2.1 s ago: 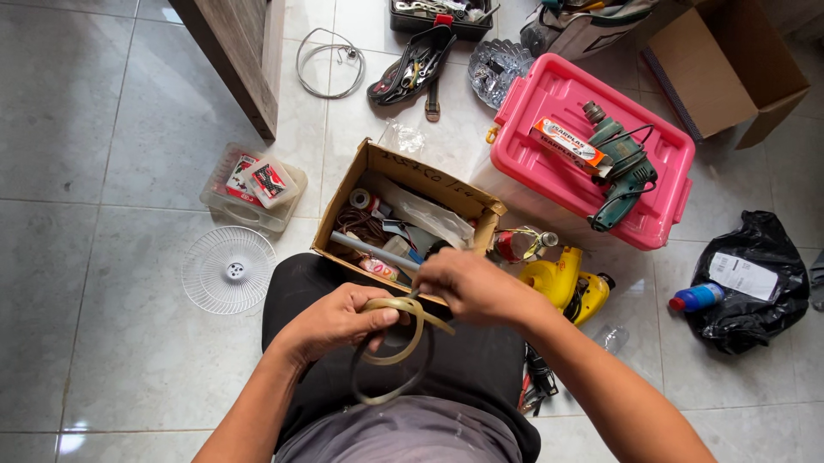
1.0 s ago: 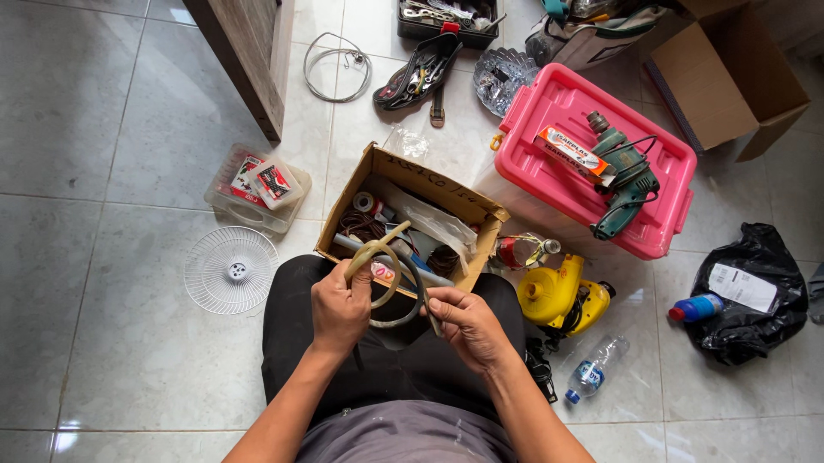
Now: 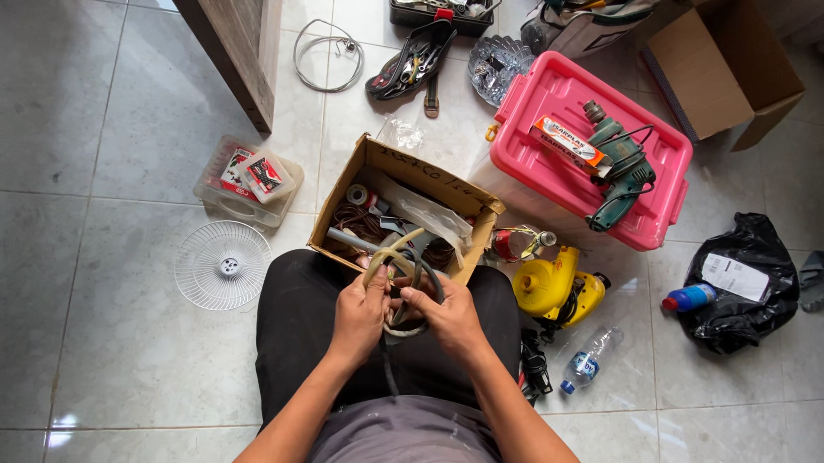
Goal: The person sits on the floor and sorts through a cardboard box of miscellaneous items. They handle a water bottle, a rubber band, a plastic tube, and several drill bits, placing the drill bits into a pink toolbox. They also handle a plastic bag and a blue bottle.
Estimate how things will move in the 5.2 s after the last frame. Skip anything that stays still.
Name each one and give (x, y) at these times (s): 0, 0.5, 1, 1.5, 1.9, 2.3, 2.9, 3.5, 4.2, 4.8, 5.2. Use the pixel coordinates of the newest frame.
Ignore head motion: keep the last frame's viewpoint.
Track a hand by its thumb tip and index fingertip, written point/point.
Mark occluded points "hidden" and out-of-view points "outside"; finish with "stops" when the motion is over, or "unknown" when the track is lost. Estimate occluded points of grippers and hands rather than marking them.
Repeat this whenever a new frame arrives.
coiled rubber tubing: (403, 283) (385, 269) (373, 259) (437, 296) (615, 379) (564, 362) stops
gray plastic pipe: (358, 243) (358, 243) (358, 243) (358, 243) (358, 243) (358, 243) (387, 237) (379, 208) (365, 241) stops
translucent plastic container with blue label: (400, 255) (400, 255) (400, 255) (400, 255) (400, 255) (400, 255) (400, 255) (421, 242) (420, 325) (414, 329) (373, 323)
translucent plastic cap: hidden hidden hidden hidden hidden hidden hidden (455, 237) (453, 312) (446, 324) (523, 282)
left hand: (381, 269)/(391, 289) (364, 248)/(377, 267) (342, 251)/(358, 263) (423, 303)/(433, 309) (427, 292)/(409, 275) (385, 272)/(381, 260) (359, 258)/(358, 257) (376, 262)/(366, 215) (414, 353)/(417, 300) (411, 350)/(408, 295) (381, 345)/(373, 293)
right hand: (404, 291)/(398, 279) (419, 287)/(405, 284) (411, 319)/(398, 286) (451, 307)/(443, 294) (631, 389)/(630, 389) (590, 391)/(573, 413) (440, 257)/(438, 251) (424, 255)/(433, 232) (425, 320)/(444, 287) (429, 318)/(446, 283) (539, 279)/(521, 253)

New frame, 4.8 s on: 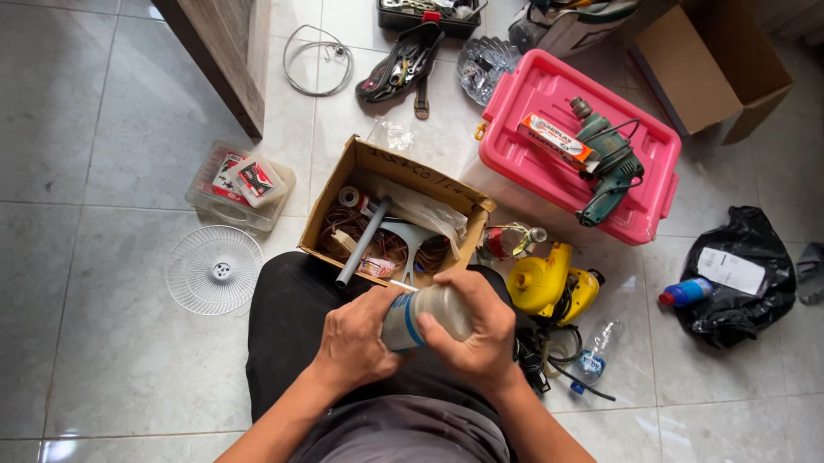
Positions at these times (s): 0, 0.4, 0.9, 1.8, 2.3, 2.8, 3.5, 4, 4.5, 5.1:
translucent plastic container with blue label: (415, 320) (375, 316) (385, 342) (378, 324) (343, 326) (339, 333) (341, 341) (346, 351) (355, 350) (350, 345)
translucent plastic cap: (445, 314) (522, 270) (422, 277) (365, 282) (334, 285) (337, 290) (345, 300) (352, 311) (355, 306) (351, 298)
small orange-handled tool: hidden hidden hidden hidden (393, 331) hidden hidden hidden hidden (376, 350)
left hand: (413, 342)/(408, 287) (384, 338)/(373, 287) (402, 347)/(392, 299) (345, 331)/(339, 300) (306, 353)/(329, 299) (305, 362)/(333, 297) (315, 378)/(341, 311) (316, 387)/(347, 322) (323, 386)/(353, 317) (328, 376)/(349, 309)
right hand: (429, 308)/(445, 273) (538, 267)/(520, 242) (450, 266)/(432, 261) (391, 282)/(369, 299) (412, 286)/(380, 305) (401, 326)/(391, 316) (412, 305)/(403, 322) (416, 307)/(409, 319) (409, 331)/(409, 329) (402, 328)/(416, 335)

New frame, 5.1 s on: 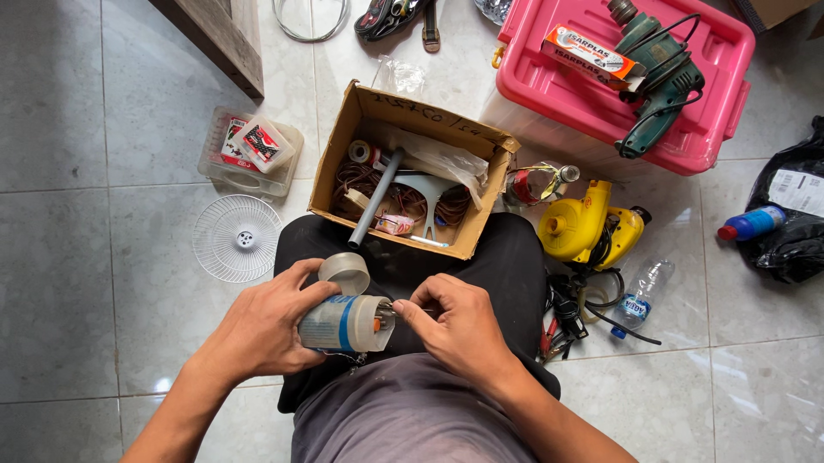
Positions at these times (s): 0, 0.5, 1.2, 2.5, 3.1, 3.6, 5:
translucent plastic container with blue label: (345, 323) (347, 329) (356, 313) (587, 95) (587, 71) (617, 40) (640, 33)
translucent plastic cap: (344, 273) (346, 272) (326, 267) (555, 64) (548, 27) outside outside
small orange-handled tool: (377, 324) hidden hidden hidden hidden (767, 12) (767, 12)
left hand: (326, 354)/(341, 284) (333, 352)/(343, 290) (309, 341)/(319, 291) (554, 104)/(564, 69) (571, 48)/(573, 27) (603, 13)/outside outside
right hand: (398, 302)/(415, 308) (403, 309)/(409, 310) (386, 269)/(369, 289) (602, 111)/(589, 99) (606, 124)/(605, 117) (605, 126)/(618, 104) (599, 130)/(620, 110)

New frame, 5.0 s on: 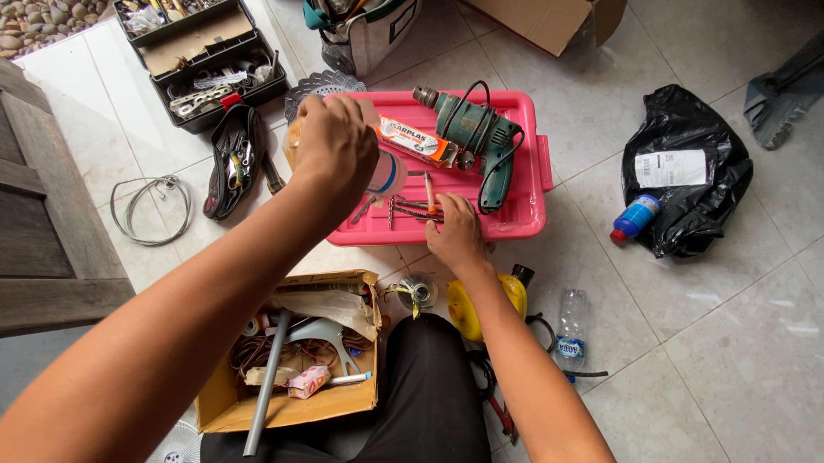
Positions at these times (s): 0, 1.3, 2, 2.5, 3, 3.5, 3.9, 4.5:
translucent plastic container with blue label: (385, 172) (412, 275) (358, 323) (350, 332) (352, 341) (353, 353) (358, 342) (368, 336)
translucent plastic cap: (296, 139) (354, 151) (342, 149) stops
long silver drill bit: hidden (423, 209) (423, 209) (423, 209) (423, 211) (444, 211) (411, 337) (390, 319)
left hand: (352, 156)/(339, 134) (379, 183)/(353, 148) (379, 347)/(363, 304) (372, 356)/(355, 312) (371, 369)/(357, 318) (369, 371)/(350, 317) (367, 362)/(350, 313) (376, 363)/(358, 311)
right hand: (431, 221)/(440, 196) (397, 300)/(431, 251) (438, 217)/(448, 214) (451, 191)/(452, 184) (456, 219)/(459, 213) (485, 214)/(482, 215) (468, 330)/(464, 331) (408, 303)/(411, 304)

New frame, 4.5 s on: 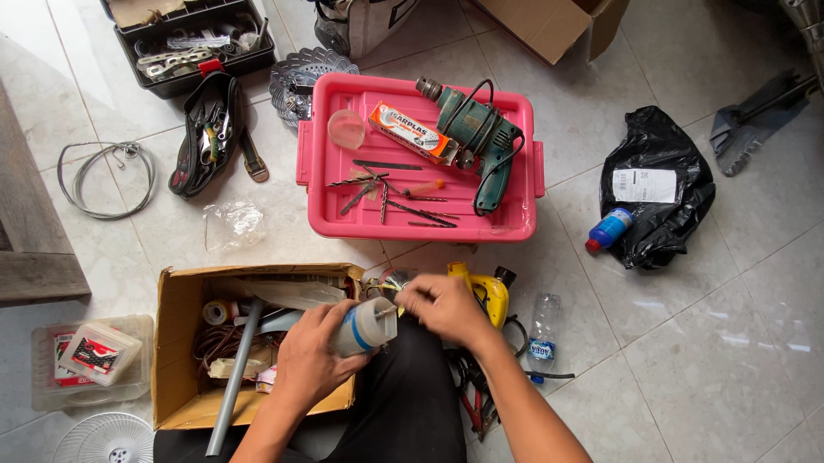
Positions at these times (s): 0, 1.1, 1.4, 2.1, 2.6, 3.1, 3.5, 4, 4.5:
translucent plastic container with blue label: (363, 327) (348, 351) (346, 367) (342, 353) (339, 346) (336, 332) (344, 337) (326, 344) (313, 329)
medium steel drill bit: (430, 224) (427, 267) (391, 360) (358, 342) hidden hidden hidden hidden hidden
long black drill bit: (421, 213) (421, 213) (421, 213) (421, 213) (410, 208) (389, 258) (364, 321) hidden hidden
flat gray metal bit: (355, 199) (355, 199) (355, 199) (355, 199) (355, 199) (355, 199) (355, 199) (359, 211) (365, 269)
left hand: (369, 355)/(354, 300) (354, 374)/(343, 317) (350, 385)/(338, 329) (358, 381)/(337, 322) (355, 372)/(333, 314) (348, 357)/(327, 305) (360, 363)/(334, 308) (347, 366)/(318, 317) (334, 347)/(304, 303)
right hand: (404, 295)/(407, 296) (429, 282)/(428, 240) (407, 361)/(405, 347) (413, 301)/(410, 291) (429, 215)/(432, 209) (428, 243)/(431, 244) (380, 329)/(378, 317) (367, 211)/(366, 210) (384, 255)/(385, 254)

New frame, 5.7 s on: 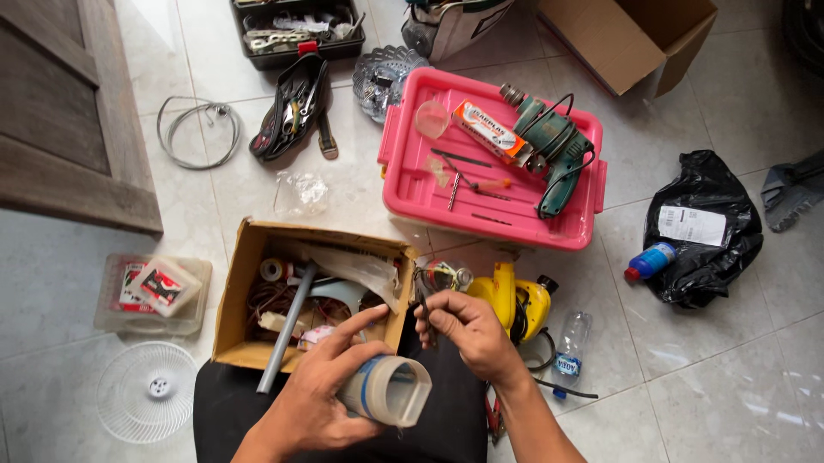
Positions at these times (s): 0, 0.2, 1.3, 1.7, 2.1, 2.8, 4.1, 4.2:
translucent plastic container with blue label: (384, 388) (394, 430) (449, 428) (465, 415) (462, 412) (433, 360) (402, 313) (401, 313)
dark twist drill bit: (425, 313) (417, 346) (464, 360) (477, 346) (480, 342) (559, 314) (495, 125) (491, 126)
flat gray metal bit: (431, 334) (425, 379) hidden hidden hidden (522, 333) hidden hidden
left hand: (380, 422)/(388, 352) outside/(398, 394) (439, 460)/(454, 390) (452, 448)/(471, 379) (450, 445)/(468, 377) (424, 389)/(431, 326) (407, 342)/(396, 286) (407, 341)/(396, 285)
right hand: (433, 314)/(420, 315) (431, 356)/(418, 357) (466, 377)/(464, 359) (479, 369)/(479, 352) (481, 366)/(485, 350) (549, 332)/(561, 302) (497, 136)/(497, 136) (494, 134)/(495, 131)

